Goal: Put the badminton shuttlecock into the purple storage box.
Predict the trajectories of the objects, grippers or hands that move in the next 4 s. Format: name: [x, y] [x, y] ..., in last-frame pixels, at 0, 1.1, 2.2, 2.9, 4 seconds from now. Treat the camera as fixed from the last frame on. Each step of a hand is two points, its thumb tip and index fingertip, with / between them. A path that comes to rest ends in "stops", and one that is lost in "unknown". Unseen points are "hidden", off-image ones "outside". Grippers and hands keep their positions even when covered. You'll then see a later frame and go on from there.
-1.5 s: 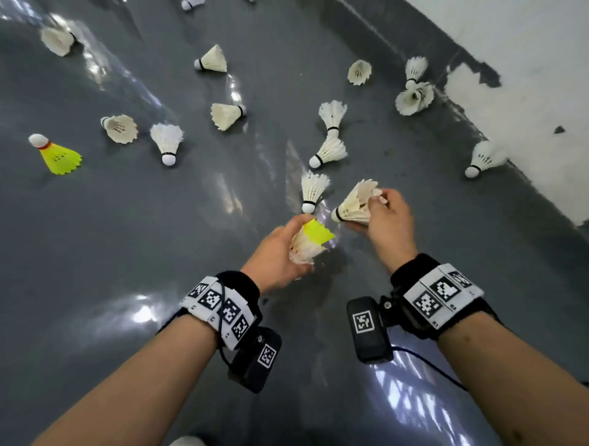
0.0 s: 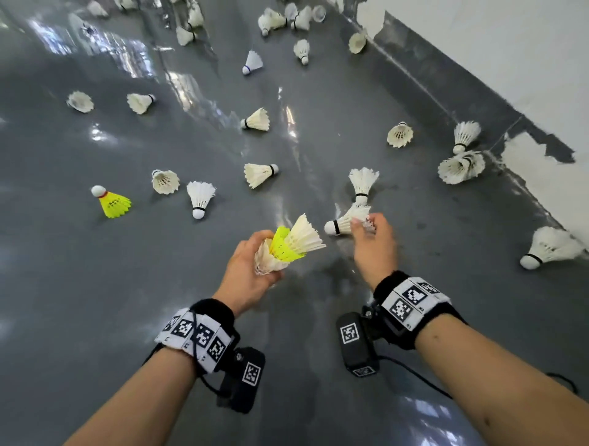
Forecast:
stack of white and yellow shuttlecocks: [283, 248] [294, 192] [316, 189] [300, 178] hidden
white shuttlecock: [349, 223] [315, 180] hidden hidden hidden
white shuttlecock: hidden [349, 218] [342, 165] hidden hidden
left hand: [287, 274]/[281, 237] [296, 216]/[290, 191] [319, 213]/[310, 192] [301, 198]/[292, 177] unknown
right hand: [353, 218]/[357, 217] [344, 221]/[359, 210] [347, 163]/[347, 144] [355, 177]/[375, 174] unknown

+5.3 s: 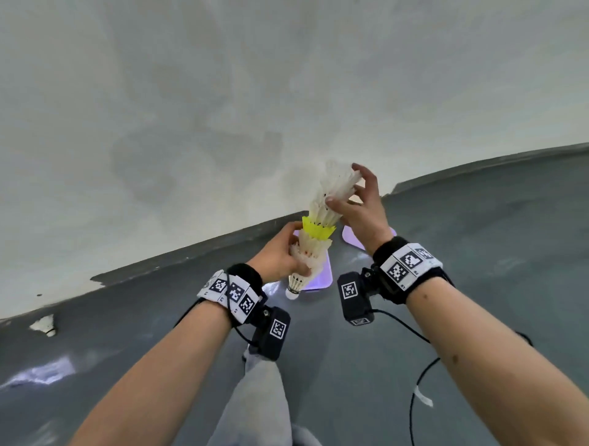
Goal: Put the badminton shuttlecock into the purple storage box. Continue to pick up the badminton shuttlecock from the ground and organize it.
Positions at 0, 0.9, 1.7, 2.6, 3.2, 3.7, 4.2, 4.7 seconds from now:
stack of white and yellow shuttlecocks: [318, 230] [322, 235] [308, 260] [309, 259] [331, 231] hidden hidden hidden
left hand: [305, 277]/[304, 232] [322, 252]/[317, 235] [310, 263]/[305, 253] [304, 250]/[301, 248] [280, 221]/[282, 220] outside unknown
right hand: [323, 205]/[345, 169] [325, 223]/[328, 208] [310, 249]/[314, 239] [310, 243]/[314, 236] [299, 215]/[294, 213] outside unknown

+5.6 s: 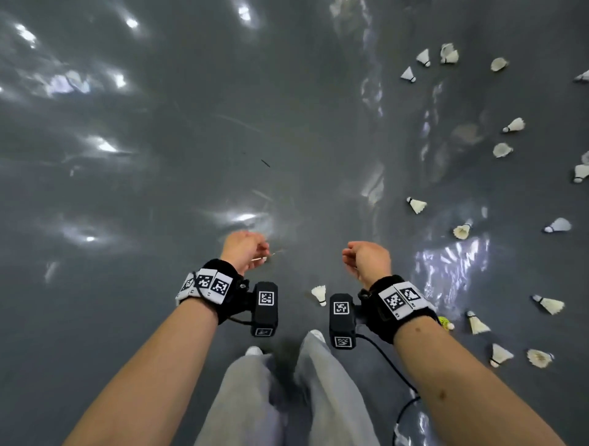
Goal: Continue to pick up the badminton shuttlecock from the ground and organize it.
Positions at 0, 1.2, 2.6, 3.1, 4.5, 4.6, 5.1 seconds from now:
white shuttlecock: [260, 259] [261, 257] [289, 263] [298, 267] hidden hidden hidden
white shuttlecock: [319, 294] [319, 294] [316, 296] [321, 274] hidden hidden hidden
stack of white and yellow shuttlecocks: hidden hidden hidden hidden [444, 271] [449, 282] [456, 304]
yellow shuttlecock: [445, 324] [445, 324] [445, 324] [445, 324] [445, 324] [445, 324] [463, 328]
left hand: [265, 242]/[265, 241] [261, 261]/[256, 249] [296, 266]/[288, 253] [299, 274]/[300, 260] [447, 277]/[451, 265] [450, 290]/[456, 279] [451, 311]/[462, 307]
right hand: [355, 251]/[350, 246] [322, 273]/[317, 271] [315, 291]/[310, 288] [320, 274]/[319, 275] [460, 306]/[460, 302] [458, 316]/[460, 315] [466, 322]/[466, 329]

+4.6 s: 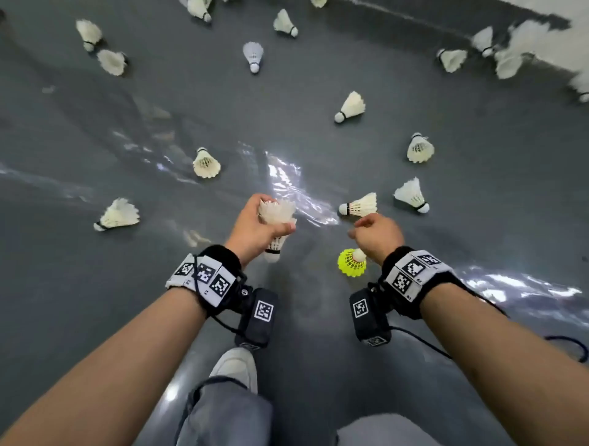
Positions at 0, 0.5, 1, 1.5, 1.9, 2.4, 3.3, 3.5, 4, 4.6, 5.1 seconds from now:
stack of white and yellow shuttlecocks: [276, 223] [326, 224] [357, 228] [355, 198] [337, 188] [312, 200] [324, 193] [324, 193] [302, 192] [134, 188] [72, 211]
yellow shuttlecock: [352, 261] [365, 226] [363, 200] [366, 180] [346, 180] [318, 193] [319, 195] [318, 194] [295, 196] [132, 202] [62, 225]
white shuttlecock: [360, 206] [360, 206] [360, 206] [360, 206] [360, 206] [353, 178] [332, 185] [333, 185] [307, 186] hidden hidden
white shuttlecock: [411, 195] [411, 195] [411, 195] [411, 195] [411, 195] [411, 195] [411, 195] [407, 190] [326, 155] [124, 166] hidden
left hand: [292, 229]/[274, 208] [335, 238]/[332, 216] [368, 251]/[368, 217] [362, 220]/[361, 173] [350, 206]/[346, 176] [314, 217]/[305, 191] [327, 205]/[322, 181] [326, 204]/[323, 180] [306, 205]/[300, 181] [162, 202]/[141, 181] [91, 220]/[68, 206]
right hand: [347, 232]/[346, 227] [359, 221]/[371, 226] [360, 201]/[364, 183] [368, 188]/[369, 200] [370, 179]/[382, 181] [357, 179]/[360, 176] [370, 184]/[375, 163] [399, 211]/[400, 185] [327, 153]/[331, 167] [145, 168]/[140, 177] [99, 216]/[116, 205]

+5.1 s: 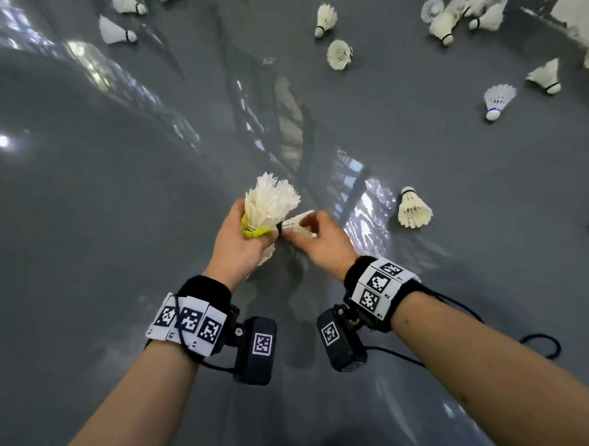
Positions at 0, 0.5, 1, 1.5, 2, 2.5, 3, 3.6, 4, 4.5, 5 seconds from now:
stack of white and yellow shuttlecocks: [266, 213] [275, 217] [295, 205] [311, 189] [353, 193] [460, 170] [583, 175] [585, 171] outside outside outside
yellow shuttlecock: [255, 229] [261, 232] [287, 225] [295, 211] [336, 212] [423, 183] [542, 185] hidden hidden hidden hidden
white shuttlecock: [297, 224] [329, 168] [313, 184] hidden hidden hidden hidden hidden hidden hidden hidden
white shuttlecock: [413, 209] [413, 209] [413, 209] [406, 197] [425, 189] [481, 153] hidden hidden hidden hidden hidden
white shuttlecock: outside outside outside outside outside outside outside [578, 222] outside outside hidden
left hand: [279, 232]/[265, 205] [273, 241]/[267, 209] [302, 238]/[294, 204] [321, 215]/[306, 187] [357, 221]/[343, 194] [445, 204]/[433, 167] [554, 208]/[561, 176] [553, 183]/[565, 159] [564, 202]/[576, 177] outside outside
right hand: [286, 228]/[303, 221] [330, 178]/[339, 150] [311, 186]/[298, 176] [405, 210]/[400, 177] [445, 193]/[432, 173] [512, 149]/[506, 150] outside outside outside outside outside

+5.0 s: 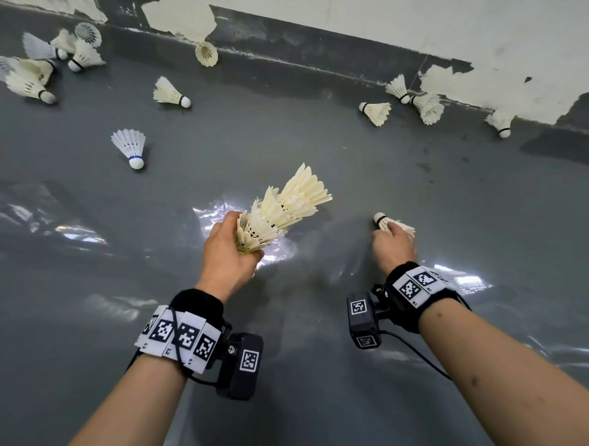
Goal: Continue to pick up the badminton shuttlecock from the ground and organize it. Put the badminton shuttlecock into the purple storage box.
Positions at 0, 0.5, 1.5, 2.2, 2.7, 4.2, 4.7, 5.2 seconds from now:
stack of white and yellow shuttlecocks: [277, 213] [282, 208] hidden hidden hidden outside outside outside
white shuttlecock: [393, 225] [332, 172] hidden hidden hidden hidden hidden hidden
right hand: [378, 234]/[383, 219] [343, 182]/[348, 161] unknown

